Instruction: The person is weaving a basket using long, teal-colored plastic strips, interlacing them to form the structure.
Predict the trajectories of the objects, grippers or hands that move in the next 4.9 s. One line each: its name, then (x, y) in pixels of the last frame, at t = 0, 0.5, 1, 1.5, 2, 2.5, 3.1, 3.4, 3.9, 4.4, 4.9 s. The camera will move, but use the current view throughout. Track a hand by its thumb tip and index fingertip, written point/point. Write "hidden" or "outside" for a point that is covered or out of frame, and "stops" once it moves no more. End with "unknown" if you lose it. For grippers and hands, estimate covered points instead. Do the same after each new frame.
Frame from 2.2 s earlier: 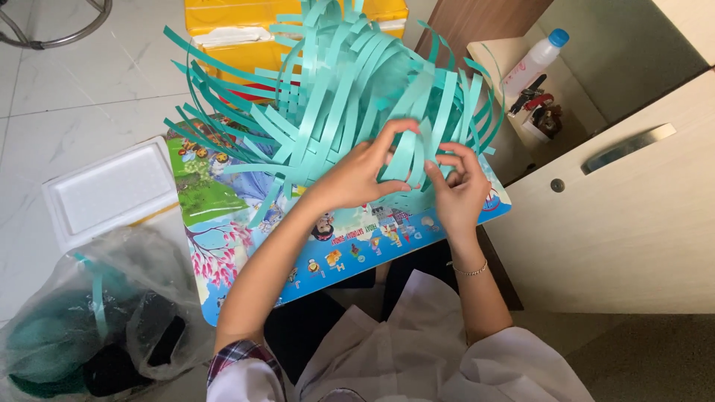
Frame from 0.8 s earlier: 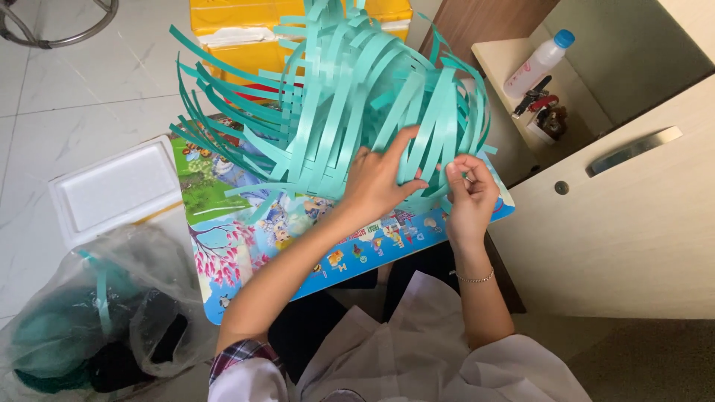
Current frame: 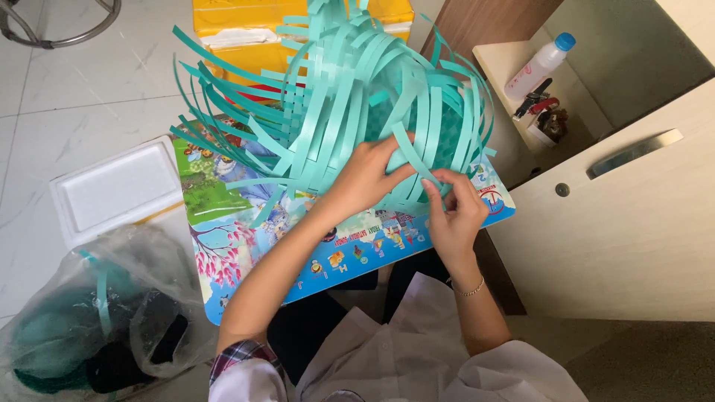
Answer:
left hand: (414, 167)/(418, 147) (418, 196)/(417, 186) (417, 168)/(425, 155) (409, 172)/(423, 152) (410, 167)/(397, 159) (389, 172)/(412, 164) (396, 163)/(398, 111) (395, 168)/(398, 97) (404, 175)/(415, 128) (407, 185)/(411, 128) (408, 181)/(414, 137)
right hand: (428, 179)/(434, 175) (438, 172)/(442, 167) (420, 180)/(422, 172) (426, 174)/(429, 180) (436, 178)/(433, 178) (404, 184)/(411, 171) (415, 173)/(420, 175) (415, 170)/(420, 180) (421, 161)/(419, 164) (414, 167)/(413, 167) (412, 174)/(416, 168)

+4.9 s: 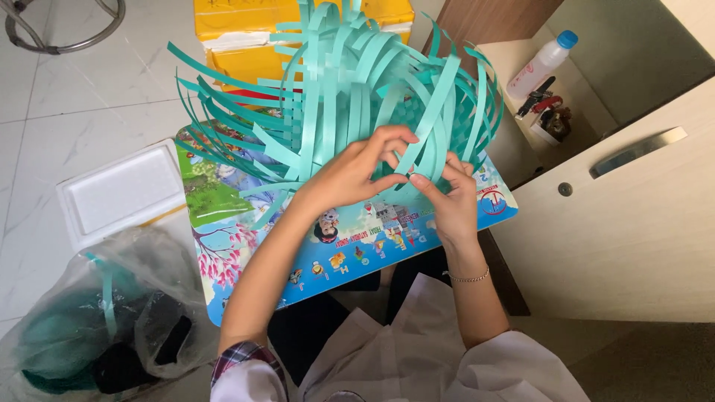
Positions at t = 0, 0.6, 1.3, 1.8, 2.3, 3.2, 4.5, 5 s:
left hand: (406, 182)/(411, 138) (394, 171)/(394, 155) (391, 132)/(397, 117) (369, 165)/(361, 162) (348, 183)/(349, 181) (354, 176)/(360, 162) (387, 172)/(379, 171) (375, 162)/(379, 174)
right hand: (410, 175)/(414, 169) (404, 185)/(406, 174) (408, 171)/(409, 171) (411, 161)/(414, 156) (405, 160)/(407, 158) (410, 169)/(412, 176) (405, 172)/(411, 167) (394, 170)/(401, 174)

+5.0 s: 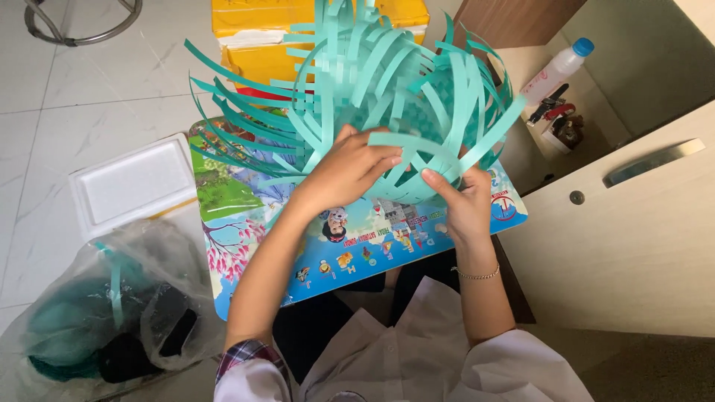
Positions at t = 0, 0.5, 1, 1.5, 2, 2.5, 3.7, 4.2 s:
partly woven teal plastic basket: (395, 117) (385, 120) (390, 117) (411, 165) (401, 154) (414, 144) (423, 158) (418, 158)
left hand: (395, 158)/(398, 170) (402, 164)/(393, 173) (385, 144)/(382, 124) (408, 213)/(388, 200) (398, 196)/(397, 160) (402, 174)/(395, 122) (402, 190)/(403, 131) (397, 212)/(405, 142)
right hand: (414, 167)/(420, 171) (418, 163)/(420, 166) (426, 140)/(432, 140) (481, 178)/(495, 174) (459, 137)/(484, 104) (439, 225)/(454, 205) (408, 236)/(411, 213) (406, 237)/(405, 224)

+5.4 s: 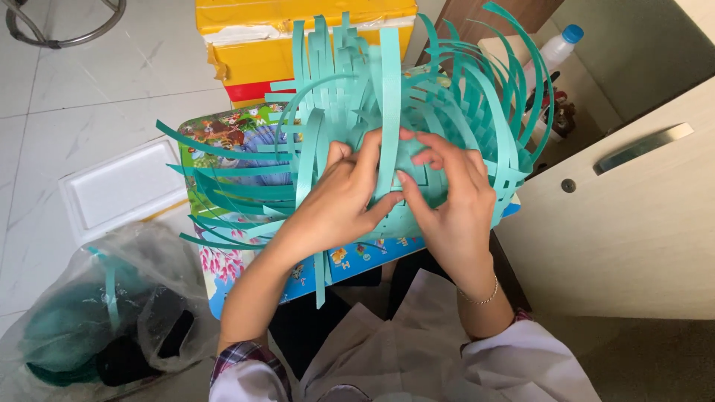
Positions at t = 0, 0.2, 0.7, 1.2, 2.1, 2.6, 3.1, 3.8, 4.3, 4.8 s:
left hand: (392, 201)/(398, 144) (396, 196)/(404, 140) (387, 192)/(388, 146) (405, 176)/(395, 120) (406, 197)/(424, 165) (417, 215)/(400, 197) (421, 210)/(416, 165) (419, 206)/(430, 177) (420, 206)/(429, 154) (400, 179)/(399, 114)
right hand: (405, 173)/(418, 138) (401, 181)/(415, 136) (432, 195)/(446, 128) (473, 259)/(438, 267) (422, 213)/(402, 229) (452, 179)/(441, 155) (411, 152)/(421, 160) (406, 172)/(426, 182) (447, 81)/(452, 89) (516, 94)/(512, 41)

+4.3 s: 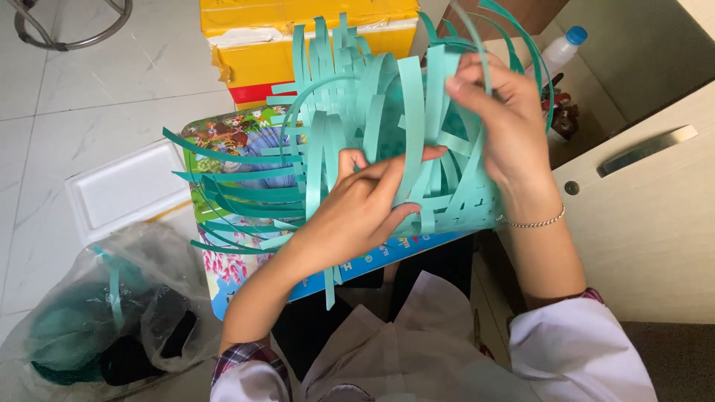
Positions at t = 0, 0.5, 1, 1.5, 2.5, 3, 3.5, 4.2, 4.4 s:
left hand: (419, 207)/(429, 155) (400, 180)/(399, 115) (405, 194)/(413, 128) (416, 194)/(406, 134) (419, 181)/(415, 124) (409, 174)/(397, 118) (410, 179)/(402, 125) (414, 194)/(418, 138) (405, 191)/(409, 130)
right hand: (446, 83)/(452, 90) (514, 96)/(511, 42) (431, 180)/(435, 135) (425, 185)/(451, 113) (427, 191)/(445, 124) (421, 220)/(425, 206) (420, 211)/(423, 210) (431, 189)/(446, 171) (429, 188)/(451, 166)

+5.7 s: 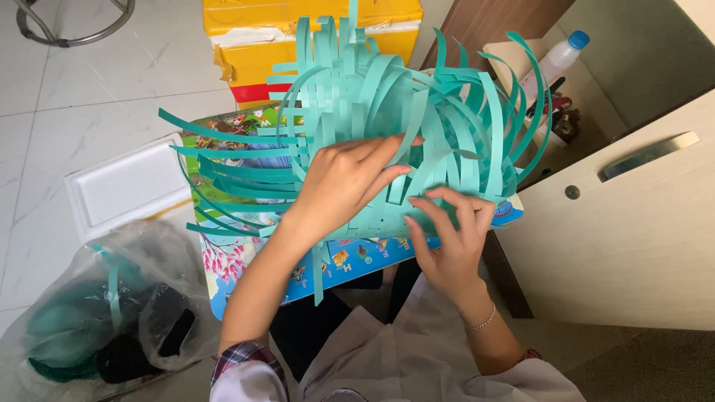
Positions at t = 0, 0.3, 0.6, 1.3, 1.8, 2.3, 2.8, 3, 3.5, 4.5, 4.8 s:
left hand: (413, 171)/(408, 144) (421, 180)/(410, 165) (405, 187)/(375, 192) (412, 195)/(403, 181) (421, 193)/(403, 188) (411, 189)/(399, 181) (406, 171)/(400, 164) (417, 172)/(411, 172) (383, 159)/(372, 156) (409, 226)/(379, 216) (407, 205)/(382, 198)
right hand: (409, 213)/(409, 200) (398, 209)/(399, 199) (411, 197)/(411, 199) (435, 177)/(435, 181) (437, 188)/(440, 193) (412, 199)/(413, 195) (413, 197)/(409, 194) (409, 195)/(423, 193) (411, 200)/(417, 188) (424, 177)/(430, 176) (429, 182)/(442, 196)

